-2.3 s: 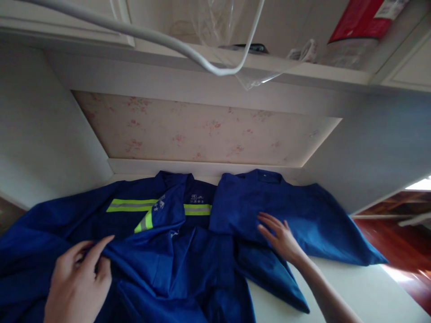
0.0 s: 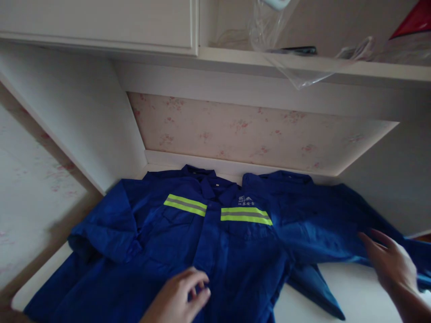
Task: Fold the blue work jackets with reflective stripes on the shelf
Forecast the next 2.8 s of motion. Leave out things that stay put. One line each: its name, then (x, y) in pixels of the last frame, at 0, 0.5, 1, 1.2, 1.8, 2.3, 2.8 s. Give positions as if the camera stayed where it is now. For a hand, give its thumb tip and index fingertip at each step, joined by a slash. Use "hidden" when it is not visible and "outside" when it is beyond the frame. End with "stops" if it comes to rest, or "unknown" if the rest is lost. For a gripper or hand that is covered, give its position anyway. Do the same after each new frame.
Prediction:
blue work jacket with reflective stripes: (198, 258) (200, 262) (205, 251) (208, 241) (206, 229) (204, 222) (193, 231)
left hand: (202, 288)/(206, 281) (126, 243)/(127, 236) (165, 195)/(163, 194) (180, 183)/(175, 183) (182, 178)/(180, 176) (175, 177)/(169, 169) (213, 278)/(221, 256)

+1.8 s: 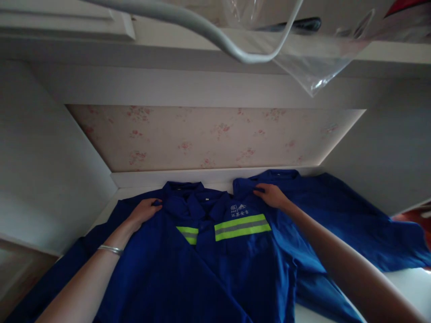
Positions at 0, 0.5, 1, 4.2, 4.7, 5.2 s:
blue work jacket with reflective stripes: (202, 265) (198, 257) (186, 274) outside outside (297, 268)
left hand: (163, 204)/(161, 201) (153, 205)/(145, 195) outside/(227, 310) outside/(69, 316) unknown
right hand: (255, 191)/(254, 190) (258, 188)/(259, 181) (393, 254)/(400, 263) (282, 231)/(280, 220) (283, 278)/(273, 271) (380, 204)/(372, 200)

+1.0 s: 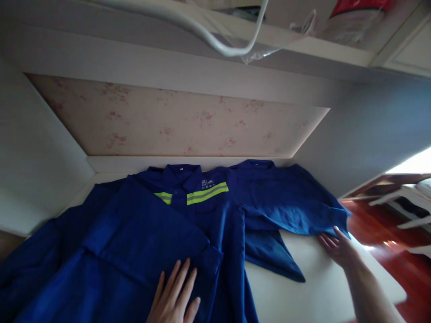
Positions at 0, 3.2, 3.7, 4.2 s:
blue work jacket with reflective stripes: (162, 247) (179, 288) (177, 288) (252, 232)
left hand: (188, 295)/(194, 269) (37, 300)/(39, 285) unknown
right hand: (331, 224)/(335, 231) (248, 208)/(249, 200) (242, 242)/(237, 239) (322, 183)/(319, 181)

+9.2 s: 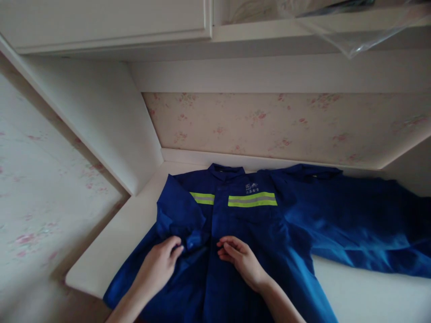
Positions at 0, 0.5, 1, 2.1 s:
blue work jacket with reflective stripes: (215, 242) (217, 242) (220, 241) (226, 239)
right hand: (225, 243)/(220, 242) (226, 243)/(221, 243) (276, 231)/(247, 225) (389, 185)/(384, 184)

